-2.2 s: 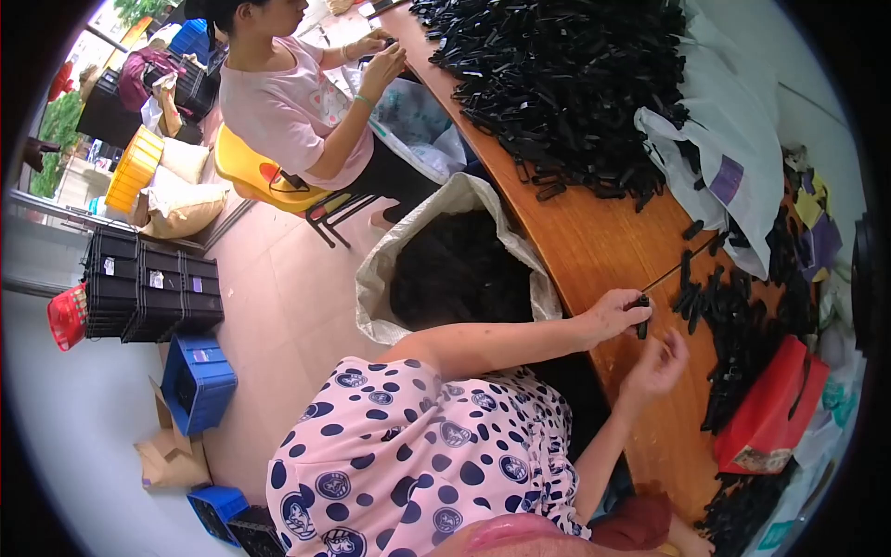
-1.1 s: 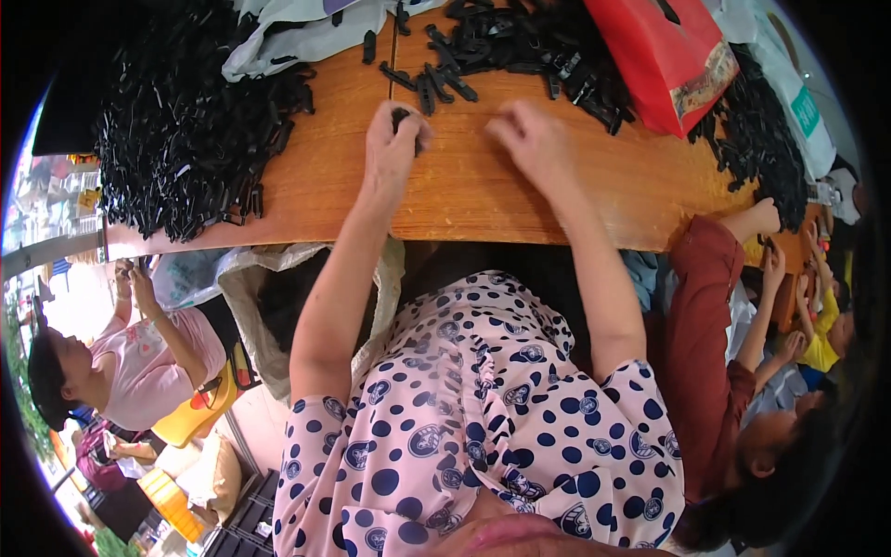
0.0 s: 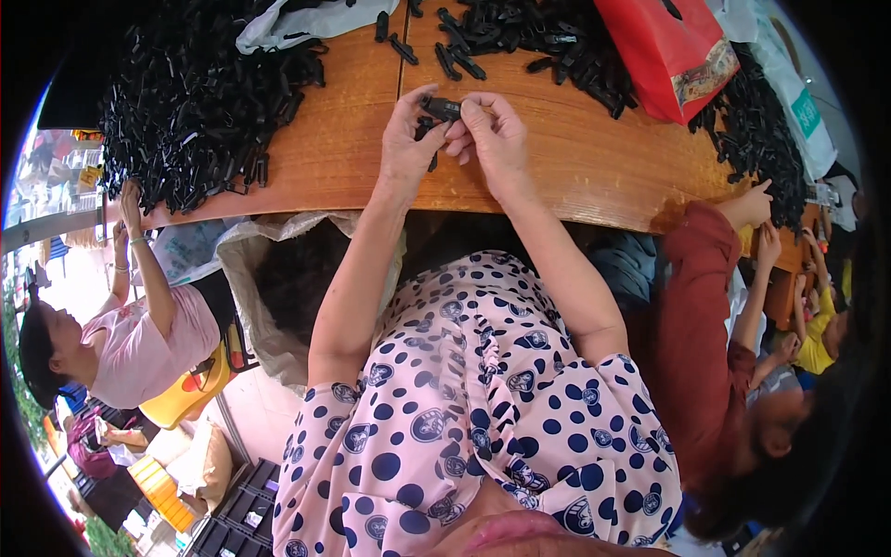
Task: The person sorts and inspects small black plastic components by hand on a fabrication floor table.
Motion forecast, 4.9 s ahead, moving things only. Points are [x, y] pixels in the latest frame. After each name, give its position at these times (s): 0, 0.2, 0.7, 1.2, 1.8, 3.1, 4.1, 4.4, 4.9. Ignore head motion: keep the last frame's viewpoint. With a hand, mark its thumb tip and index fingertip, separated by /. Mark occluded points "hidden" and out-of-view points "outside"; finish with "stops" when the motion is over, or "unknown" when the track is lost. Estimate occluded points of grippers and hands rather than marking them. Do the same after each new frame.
black plastic clip bunch: [433, 120] [430, 120] [420, 125] [375, 152] hidden hidden hidden hidden hidden
black plastic clip bunch: hidden hidden hidden hidden hidden [429, 107] [391, 68] [414, 105] [421, 145]
left hand: [449, 122]/[434, 91] [446, 122]/[434, 94] [432, 119]/[427, 106] [378, 150]/[375, 136] [383, 127]/[376, 119] [435, 113]/[431, 100] [397, 63]/[403, 56] [420, 68]/[431, 63] [429, 109]/[449, 99]
right hand: [466, 105]/[459, 106] [456, 116]/[453, 114] [445, 126]/[446, 126] [397, 168]/[409, 166] [553, 69]/[544, 60] [446, 117]/[456, 107] [515, 55]/[508, 48] [499, 71]/[490, 60] [465, 134]/[459, 123]

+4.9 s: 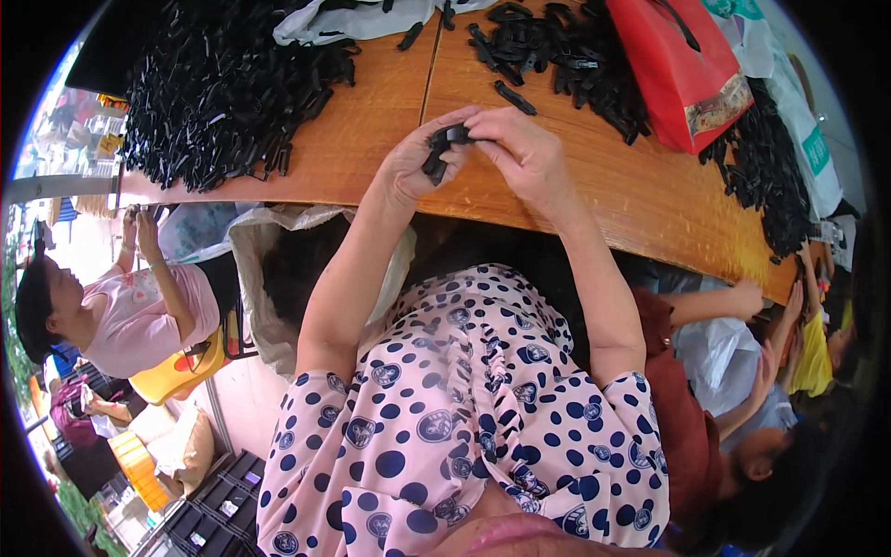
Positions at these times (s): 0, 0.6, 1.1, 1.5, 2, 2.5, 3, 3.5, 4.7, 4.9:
black plastic clip bunch: [441, 150] [440, 169] [399, 172] [329, 217] hidden hidden hidden hidden hidden hidden
long black plastic clip: [514, 97] [514, 97] [514, 97] [514, 97] [514, 97] [514, 97] [498, 106] [492, 126] [465, 125] [455, 127]
left hand: [452, 117]/[471, 109] [416, 122]/[459, 130] [396, 153]/[409, 148] [328, 218]/[327, 202] [305, 257]/[300, 241] [431, 150]/[433, 133] [493, 103]/[493, 98] [475, 136]/[477, 119] [462, 115]/[462, 109] [450, 116]/[451, 111]
right hand: [484, 143]/[479, 131] [475, 166]/[461, 151] [405, 168]/[392, 148] [341, 224]/[341, 204] [354, 250]/[345, 222] [576, 111]/[580, 106] [529, 78]/[539, 67] [551, 71]/[547, 57] [463, 126]/[470, 122] [465, 131]/[469, 121]

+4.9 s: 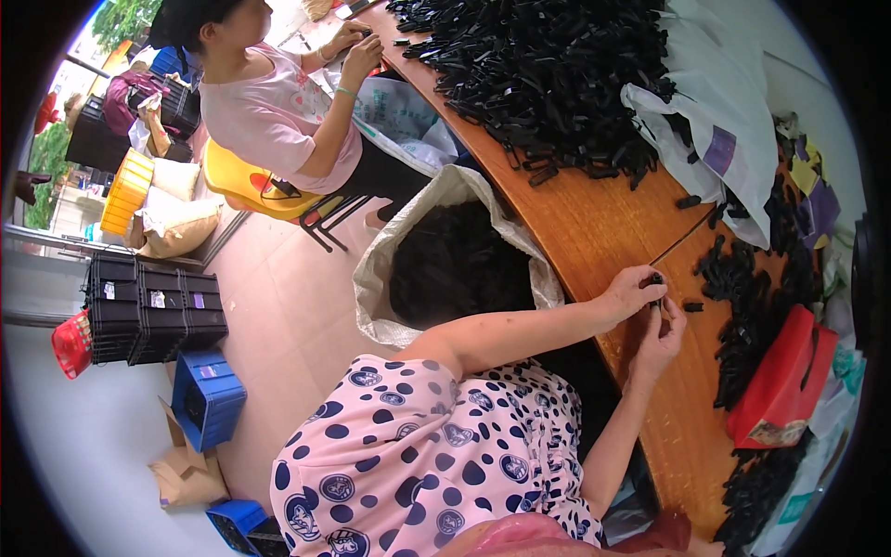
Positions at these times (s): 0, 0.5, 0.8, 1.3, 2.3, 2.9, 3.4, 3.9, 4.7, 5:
long black plastic clip: [657, 297] [651, 285] [672, 201] hidden hidden [620, 288] [630, 323] [640, 301] [537, 265] hidden
long black plastic clip: [688, 202] [688, 202] [688, 202] [677, 239] hidden [648, 291] [673, 321] [664, 306] hidden hidden
short black plastic piece: [693, 306] [693, 306] [693, 306] [693, 306] [654, 309] [646, 301] [664, 321] hidden hidden hidden
left hand: [664, 289]/[665, 285] [662, 283]/[662, 284] [677, 211]/[671, 203] [655, 232]/[659, 220] [637, 298]/[650, 298] [644, 296]/[646, 277] [655, 324]/[663, 296] [658, 310]/[659, 294] [543, 271]/[548, 263] [502, 266]/[511, 243]
right hand: [659, 307]/[666, 302] [643, 306]/[642, 304] [655, 334]/[658, 332] [678, 329]/[684, 324] [658, 305]/[655, 295] [652, 308]/[650, 302] [669, 326]/[664, 322] [658, 312]/[653, 309] [532, 294]/[541, 283] [619, 315]/[627, 310]

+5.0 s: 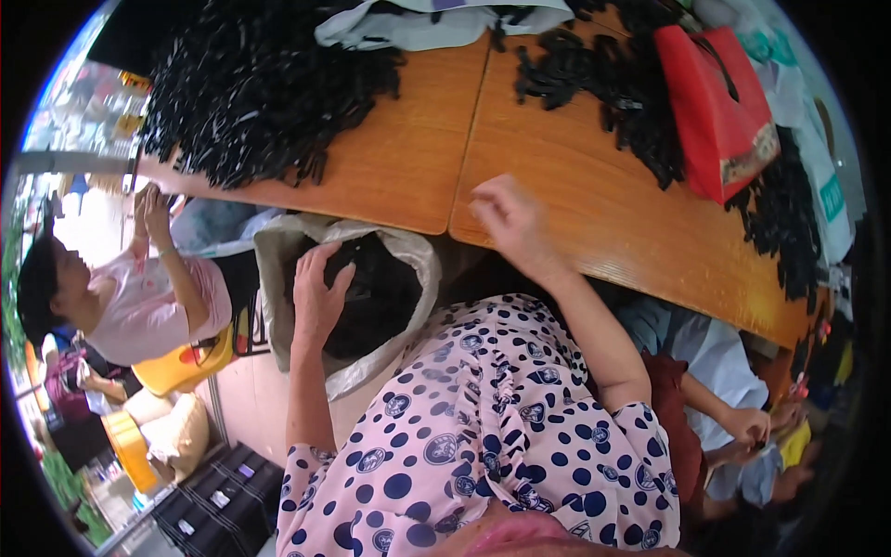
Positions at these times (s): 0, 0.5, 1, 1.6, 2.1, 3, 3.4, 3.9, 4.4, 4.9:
long black plastic clip: hidden hidden [516, 134] [509, 177] [509, 177] [509, 177] [509, 177] [509, 177] [496, 166] [523, 195]
long black plastic clip: hidden hidden [527, 116] [519, 158] stops
small pile of black plastic pieces: [610, 89] [610, 89] [610, 89] [624, 98] [610, 133] [613, 136] [596, 131] [615, 151] stops
left hand: [354, 265]/[345, 242] [531, 54]/[528, 38] [529, 88]/[526, 82] [522, 119]/[523, 105] [521, 129]/[522, 109] [511, 128]/[516, 109] [524, 123]/[524, 104] [493, 134]/[496, 114] [494, 188]/[493, 172] [517, 201]/[518, 179]
right hand: [478, 211]/[482, 199] [576, 162]/[581, 162] [582, 157]/[587, 157] [539, 56]/[568, 34] [611, 48]/[622, 41] [644, 59]/[654, 52] [614, 80]/[621, 68] [633, 239]/[633, 223] [614, 220]/[621, 206] [529, 216]/[539, 205]

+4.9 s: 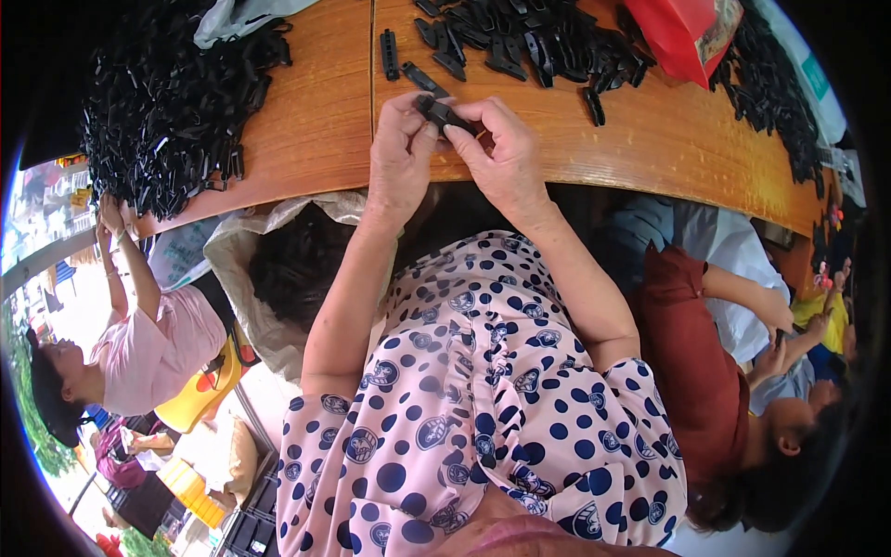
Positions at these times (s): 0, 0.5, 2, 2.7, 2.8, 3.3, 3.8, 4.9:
long black plastic clip: [439, 113] [439, 131] [392, 83] [419, 106] [432, 99] [356, 140] hidden hidden
long black plastic clip: [425, 79] [425, 79] [429, 85] [446, 93] [441, 90] [372, 137] hidden hidden
long black plastic clip: [390, 54] [390, 54] [390, 54] [390, 54] [390, 54] [390, 54] [390, 54] [429, 100]
left hand: [433, 122]/[426, 98] [449, 134]/[446, 122] [412, 76]/[397, 77] [454, 95]/[443, 83] [463, 92]/[451, 81] [369, 135]/[368, 124] [377, 95]/[368, 78] [397, 77]/[424, 77]
right hand: [450, 133]/[457, 117] [454, 148]/[462, 138] [467, 89]/[455, 79] [470, 88]/[455, 92] [469, 89]/[457, 94] [384, 160]/[403, 150] [460, 70]/[457, 59] [438, 109]/[443, 90]

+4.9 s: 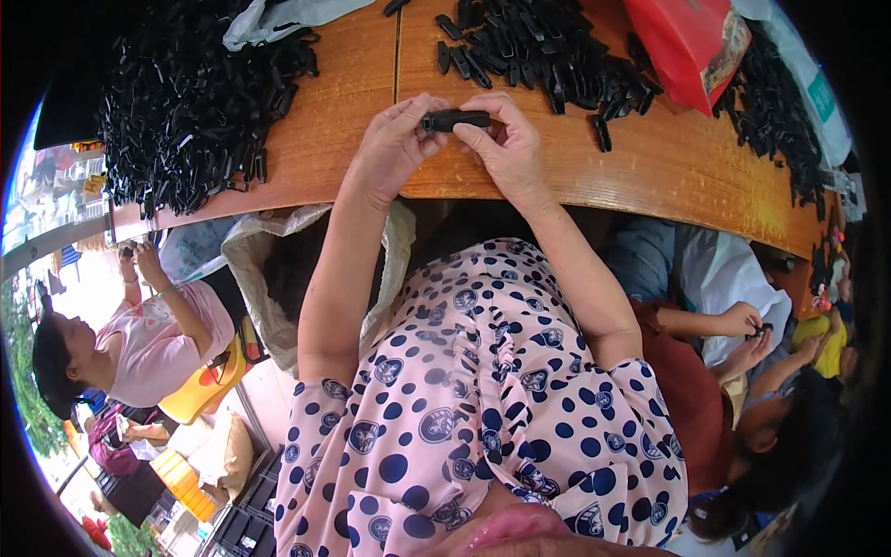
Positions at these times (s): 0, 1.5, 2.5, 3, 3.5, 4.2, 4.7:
long black plastic clip: [448, 121] [416, 94] [393, 64] [383, 51] [394, 146] [343, 192] hidden
long black plastic clip: [395, 6] [395, 6] [401, 25] [405, 35] [414, 112] [360, 188] hidden
left hand: [420, 98]/[444, 99] [420, 64]/[421, 67] outside [420, 55]/[403, 39] [421, 135]/[401, 105] [355, 190]/[353, 179] [395, 15]/outside
right hand: [457, 130]/[461, 113] [551, 136]/[582, 110] [578, 135]/[581, 118] [543, 121]/[542, 105] [431, 123]/[425, 118] [376, 202]/[388, 189] [472, 141]/[488, 135]

